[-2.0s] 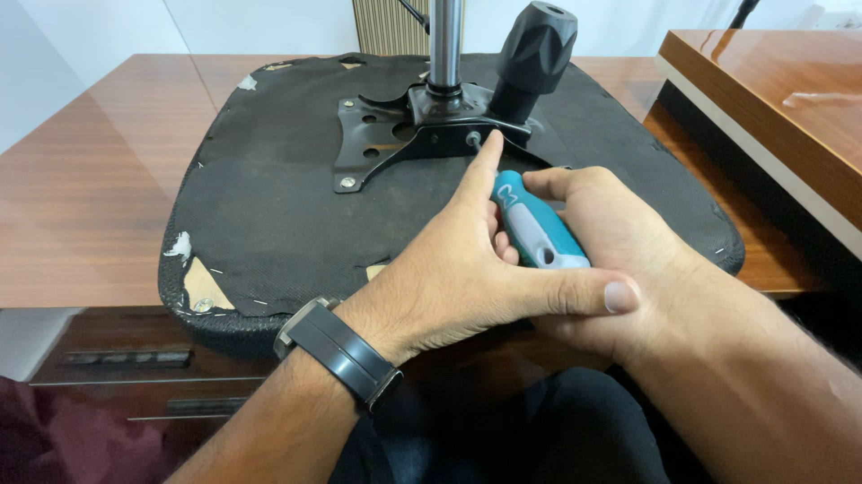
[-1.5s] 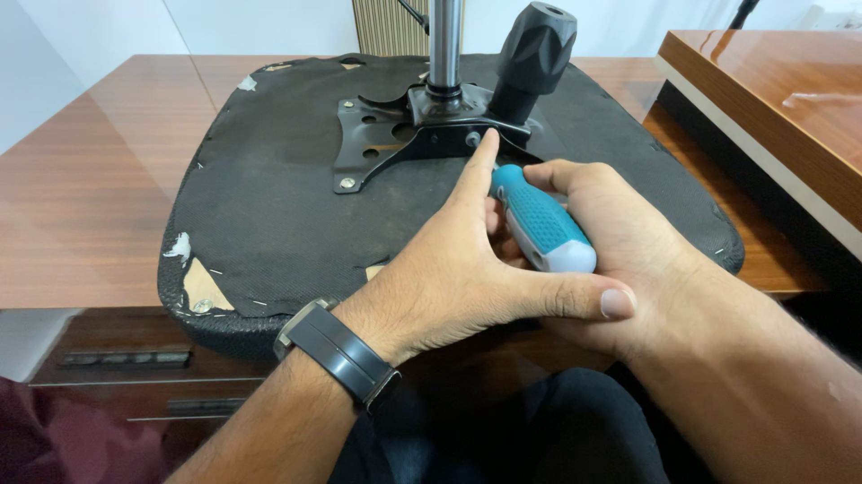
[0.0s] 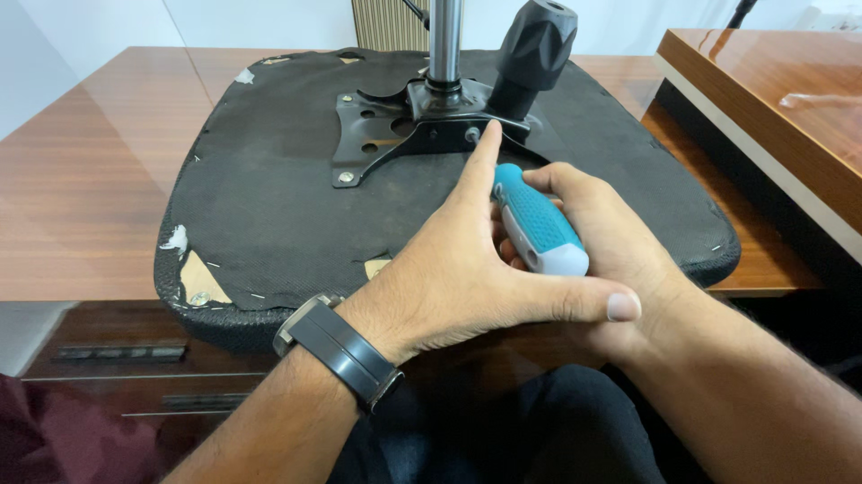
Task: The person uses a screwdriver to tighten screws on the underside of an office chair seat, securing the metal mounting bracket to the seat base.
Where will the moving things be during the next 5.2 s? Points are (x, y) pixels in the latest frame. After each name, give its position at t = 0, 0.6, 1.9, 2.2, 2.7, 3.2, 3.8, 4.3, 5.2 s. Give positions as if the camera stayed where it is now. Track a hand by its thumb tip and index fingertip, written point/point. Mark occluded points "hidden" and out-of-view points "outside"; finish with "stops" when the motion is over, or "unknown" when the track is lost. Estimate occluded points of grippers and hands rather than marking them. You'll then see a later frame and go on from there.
left hand: (616, 306)/(490, 137) (606, 281)/(481, 132) (590, 264)/(475, 134) (592, 264)/(476, 134) (575, 275)/(476, 138) (590, 291)/(466, 125) (591, 284)/(473, 134) (592, 260)/(472, 134) (602, 285)/(477, 133)
right hand: (531, 169)/(500, 217) (514, 160)/(483, 203) (503, 151)/(480, 196) (517, 150)/(496, 189) (516, 179)/(488, 203) (519, 163)/(489, 193) (513, 151)/(483, 202) (520, 152)/(488, 198) (514, 156)/(483, 208)

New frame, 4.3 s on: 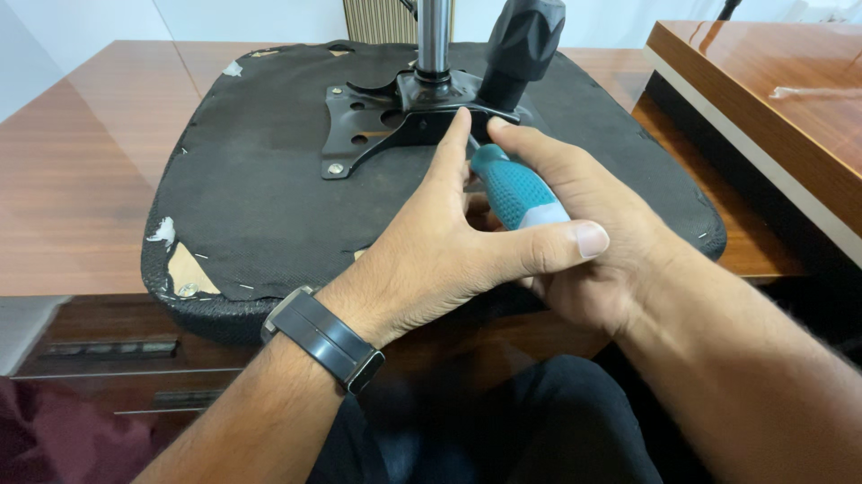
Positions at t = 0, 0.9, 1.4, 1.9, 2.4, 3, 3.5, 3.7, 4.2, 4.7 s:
left hand: (584, 241)/(465, 123) (594, 266)/(471, 121) (589, 270)/(470, 116) (588, 250)/(466, 121) (577, 239)/(466, 120) (592, 273)/(471, 115) (590, 253)/(472, 119) (590, 247)/(470, 119) (590, 255)/(480, 114) (585, 255)/(477, 117)

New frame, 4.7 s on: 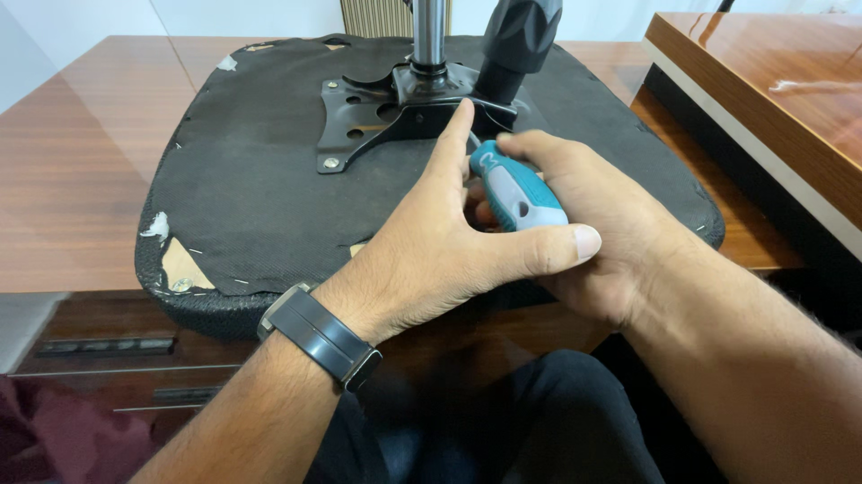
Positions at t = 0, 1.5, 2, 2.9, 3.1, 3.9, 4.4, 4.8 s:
teal and grey screwdriver: (509, 184) (505, 186) (509, 188) (512, 189) (513, 184) (513, 180) (507, 186) (493, 212)
left hand: (578, 247)/(470, 109) (580, 244)/(466, 111) (585, 257)/(466, 106) (585, 258)/(465, 108) (580, 253)/(460, 111) (567, 235)/(462, 108) (582, 231)/(483, 130) (475, 135)/(465, 157)

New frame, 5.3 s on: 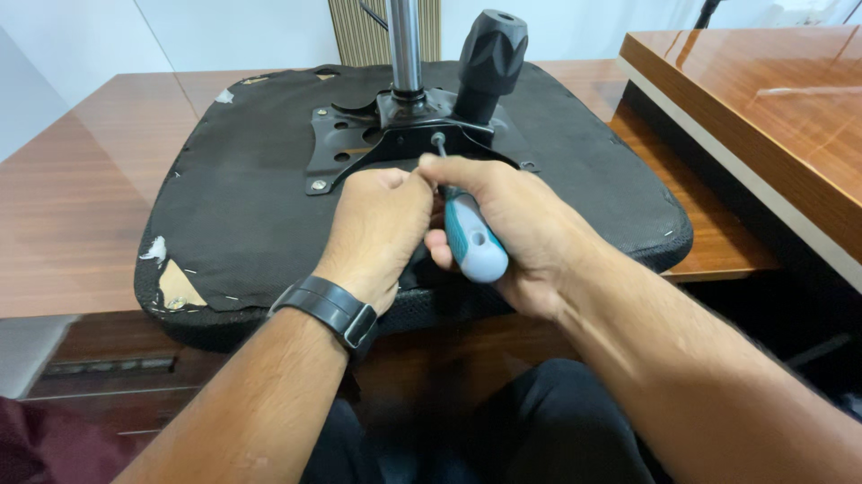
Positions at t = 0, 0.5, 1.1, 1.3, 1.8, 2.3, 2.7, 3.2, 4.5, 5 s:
teal and grey screwdriver: (466, 222) (437, 222) (468, 214) (461, 224) (456, 224) (472, 214) (481, 209) (478, 221) (475, 223) (472, 238)
left hand: (431, 174)/(447, 206) (437, 162)/(450, 192) (452, 158)/(473, 213) (445, 158)/(469, 198) (441, 160)/(449, 219) (444, 160)/(451, 224) (450, 150)/(455, 220) (449, 159)/(457, 221) (449, 158)/(457, 225) (457, 173)/(455, 237)
right hand: (431, 157)/(425, 191) (448, 164)/(425, 212) (468, 152)/(447, 187) (458, 154)/(441, 203) (460, 179)/(442, 217) (458, 158)/(438, 212) (476, 169)/(452, 202) (472, 167)/(452, 206) (474, 187)/(446, 212) (460, 176)/(456, 244)

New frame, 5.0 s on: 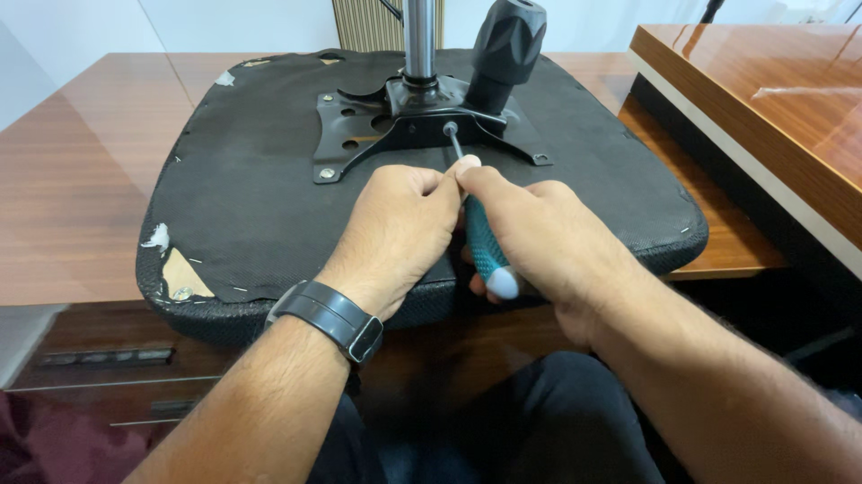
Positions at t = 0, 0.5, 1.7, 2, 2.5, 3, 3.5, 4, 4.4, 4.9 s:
teal and grey screwdriver: (482, 231) (471, 231) (492, 208) (496, 197) (500, 209) (502, 195) (498, 216) (500, 216) (488, 213) (489, 208)
left hand: (468, 163)/(464, 230) (455, 152)/(468, 227) (463, 145)/(468, 219) (458, 141)/(474, 213) (463, 150)/(471, 215) (460, 146)/(477, 204) (460, 150)/(467, 220) (463, 153)/(467, 221) (462, 150)/(470, 225) (459, 148)/(472, 217)
right hand: (472, 166)/(465, 237) (461, 170)/(447, 222) (473, 155)/(456, 200) (484, 160)/(468, 191) (480, 159)/(467, 189) (489, 151)/(476, 180) (480, 159)/(470, 193) (478, 156)/(469, 185) (479, 153)/(468, 188) (471, 154)/(461, 188)

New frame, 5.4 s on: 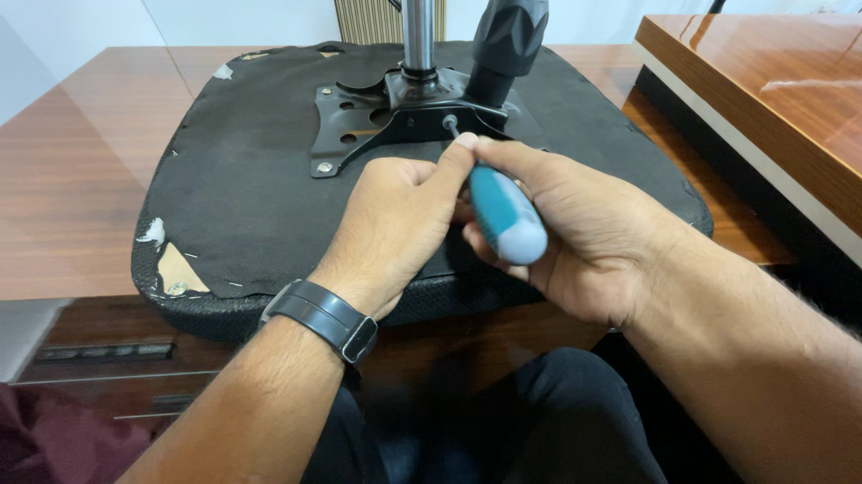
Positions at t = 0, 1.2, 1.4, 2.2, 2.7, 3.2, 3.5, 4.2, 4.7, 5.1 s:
teal and grey screwdriver: (498, 203) (495, 202) (489, 187) (507, 208) (505, 216) (492, 214) (500, 193) (502, 199) stops
left hand: (464, 143)/(469, 218) (467, 138)/(477, 212) (463, 144)/(471, 214) (460, 145)/(475, 215) (464, 146)/(478, 207) (467, 145)/(477, 209) (465, 140)/(468, 219) (469, 142)/(480, 210) (468, 136)/(491, 201) (469, 144)/(482, 212)
right hand: (477, 143)/(462, 183) (475, 145)/(461, 186) (485, 139)/(478, 175) (483, 156)/(464, 201) (475, 150)/(468, 184) (479, 147)/(465, 192) (487, 147)/(468, 185) (487, 142)/(473, 183) (485, 138)/(469, 174) (485, 151)/(466, 185)

